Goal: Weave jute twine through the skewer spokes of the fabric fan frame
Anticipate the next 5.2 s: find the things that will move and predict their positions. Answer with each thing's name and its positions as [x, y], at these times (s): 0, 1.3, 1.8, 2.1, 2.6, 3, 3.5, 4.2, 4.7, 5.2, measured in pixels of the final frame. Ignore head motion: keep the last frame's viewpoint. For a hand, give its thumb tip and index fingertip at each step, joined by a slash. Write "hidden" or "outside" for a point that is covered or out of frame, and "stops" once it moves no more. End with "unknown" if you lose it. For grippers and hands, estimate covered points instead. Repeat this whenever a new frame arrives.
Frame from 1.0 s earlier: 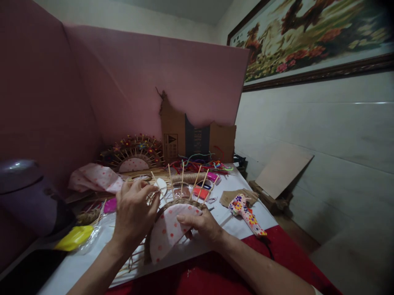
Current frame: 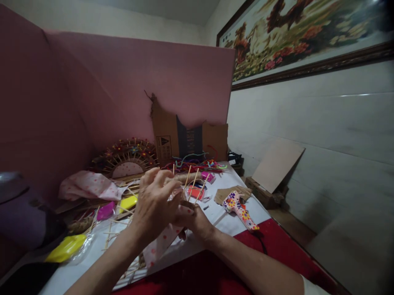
polka-dot fabric fan frame with skewer spokes: [167, 232] [170, 212] [172, 195] [170, 197] [158, 198] [133, 203] [127, 201] [143, 196] stops
jute twine strand: [183, 188] [174, 169] [174, 169] [174, 169] [174, 169] [171, 219] [185, 203] [176, 215] stops
left hand: [178, 190]/[181, 186] [157, 218]/[161, 220] [179, 214]/[182, 216] [167, 208]/[168, 210] [160, 205]/[165, 205] [155, 208]/[151, 205] [145, 207]/[142, 201] [156, 209]/[158, 206] stops
right hand: [170, 219]/[171, 217] [176, 207]/[177, 215] [183, 196]/[182, 197] [184, 197]/[183, 201] [182, 197]/[179, 199] [169, 225]/[171, 212] [202, 185]/[202, 184] [175, 208]/[178, 216] [178, 207]/[181, 209] [178, 207]/[183, 212]

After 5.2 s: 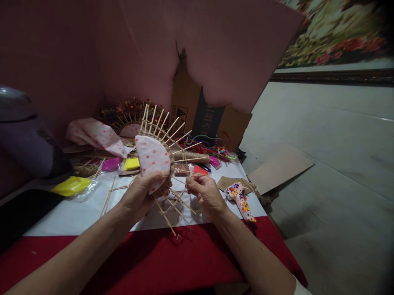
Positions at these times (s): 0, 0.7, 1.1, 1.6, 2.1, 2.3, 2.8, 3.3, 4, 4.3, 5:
polka-dot fabric fan frame with skewer spokes: [156, 160] [159, 160] [168, 158] [168, 158] [161, 162] [160, 160] [157, 158] [159, 159] [151, 155] stops
jute twine strand: [185, 187] [187, 185] [192, 177] [192, 176] [187, 181] [188, 180] [190, 177] [188, 178] [194, 200] stops
left hand: [168, 176]/[169, 173] [170, 178]/[175, 177] [181, 184]/[187, 185] [182, 185]/[187, 184] [177, 180]/[183, 174] [179, 180]/[183, 173] [177, 179]/[181, 172] [178, 181]/[182, 173] [168, 178]/[172, 167] stops
right hand: [187, 178]/[190, 185] [189, 176]/[192, 183] [195, 170]/[196, 179] [194, 170]/[196, 178] [189, 175]/[191, 181] [190, 173]/[190, 180] [194, 170]/[189, 178] [191, 172]/[190, 180] [209, 169]/[207, 173] [238, 205]/[242, 193] [241, 202]/[240, 194]

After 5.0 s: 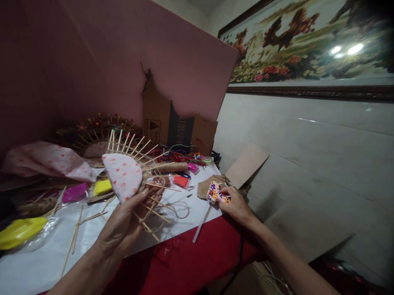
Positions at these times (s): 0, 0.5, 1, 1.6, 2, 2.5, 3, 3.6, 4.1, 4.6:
polka-dot fabric fan frame with skewer spokes: [126, 175] [127, 176] [130, 177] [137, 174] [141, 173] [140, 174] [140, 174] [139, 174] [139, 175] [133, 175]
floral hot glue gun: [217, 194] [216, 193] [230, 182] [202, 202] [198, 203] [198, 202] [199, 202] [200, 200] [214, 193] [213, 193]
left hand: [150, 194]/[154, 183] [150, 194]/[154, 184] [153, 195]/[157, 187] [161, 194]/[162, 186] [162, 196]/[163, 187] [163, 195]/[163, 186] [163, 195]/[163, 186] [162, 195]/[163, 186] [161, 195]/[162, 187] [156, 194]/[158, 185]
right hand: [221, 202]/[218, 194] [220, 201]/[220, 193] [229, 193]/[228, 194] [201, 211]/[197, 231] [197, 210]/[191, 227] [197, 211]/[192, 227] [197, 211]/[193, 228] [198, 209]/[192, 225] [215, 202]/[199, 205] unknown

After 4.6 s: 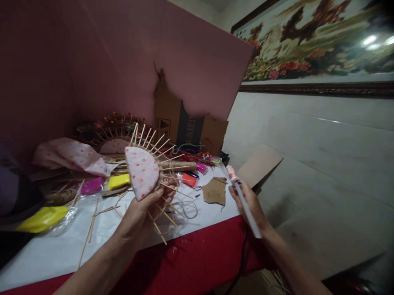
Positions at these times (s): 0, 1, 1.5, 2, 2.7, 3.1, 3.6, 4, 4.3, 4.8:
polka-dot fabric fan frame with skewer spokes: [145, 172] [145, 172] [143, 172] [139, 171] [143, 173] [147, 174] [150, 173] [155, 174] [161, 176] [167, 177]
jute twine strand: [187, 210] [187, 210] [187, 210] [178, 204] [182, 202] [184, 199] [184, 199] [188, 196] [188, 191] [188, 195]
left hand: [166, 191]/[168, 183] [165, 192]/[167, 183] [165, 189]/[168, 181] [162, 188]/[163, 181] [165, 190]/[167, 183] [167, 190]/[169, 185] [169, 192]/[172, 188] [172, 196]/[175, 191] [173, 201]/[178, 198] [180, 204]/[183, 200]

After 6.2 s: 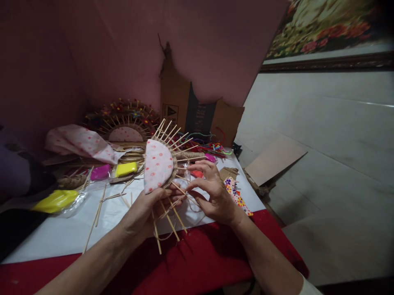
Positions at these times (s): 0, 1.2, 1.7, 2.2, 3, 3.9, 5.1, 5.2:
polka-dot fabric fan frame with skewer spokes: [161, 166] [131, 161] [131, 161] [132, 162] [145, 162] [162, 168] [169, 172] [169, 172]
jute twine strand: [188, 196] [159, 225] [158, 231] [159, 232] [183, 186] [191, 197] [196, 194] [197, 193]
left hand: [175, 193]/[179, 188] [157, 180]/[160, 175] [158, 181]/[161, 175] [157, 181]/[161, 175] [165, 185]/[169, 179] [175, 195]/[181, 190] [183, 204]/[187, 199] [183, 205]/[187, 200]
right hand: [194, 191]/[187, 191] [162, 242]/[168, 247] [158, 250]/[169, 254] [155, 254]/[168, 256] [203, 198]/[192, 194] [201, 200]/[189, 195] [206, 183]/[194, 175] [209, 179]/[197, 175]

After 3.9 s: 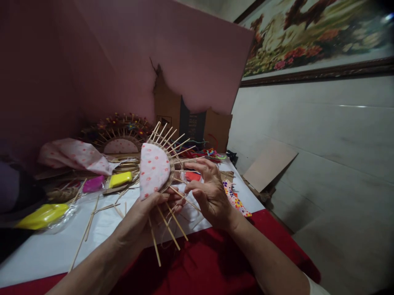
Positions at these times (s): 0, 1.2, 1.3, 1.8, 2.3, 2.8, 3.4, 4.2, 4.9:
polka-dot fabric fan frame with skewer spokes: [157, 170] [164, 173] [164, 173] [170, 177] [175, 179] [180, 183] [183, 186] [168, 174] [173, 177]
jute twine strand: [187, 195] [191, 192] [192, 192] [197, 188] [201, 186] [207, 190] [210, 193] [197, 181] [200, 185]
left hand: [170, 197]/[176, 192] [179, 204]/[183, 200] [179, 205]/[183, 200] [183, 210]/[187, 207] [184, 215]/[189, 212] [187, 221]/[193, 218] [189, 224]/[192, 226] [181, 207]/[186, 203] [183, 212]/[190, 208]
right hand: [195, 193]/[185, 195] [199, 179]/[189, 175] [202, 175]/[192, 175] [206, 170]/[194, 164] [210, 165]/[199, 162] [215, 165]/[204, 154] [216, 166]/[207, 148] [227, 174]/[204, 160] [212, 174]/[197, 160]

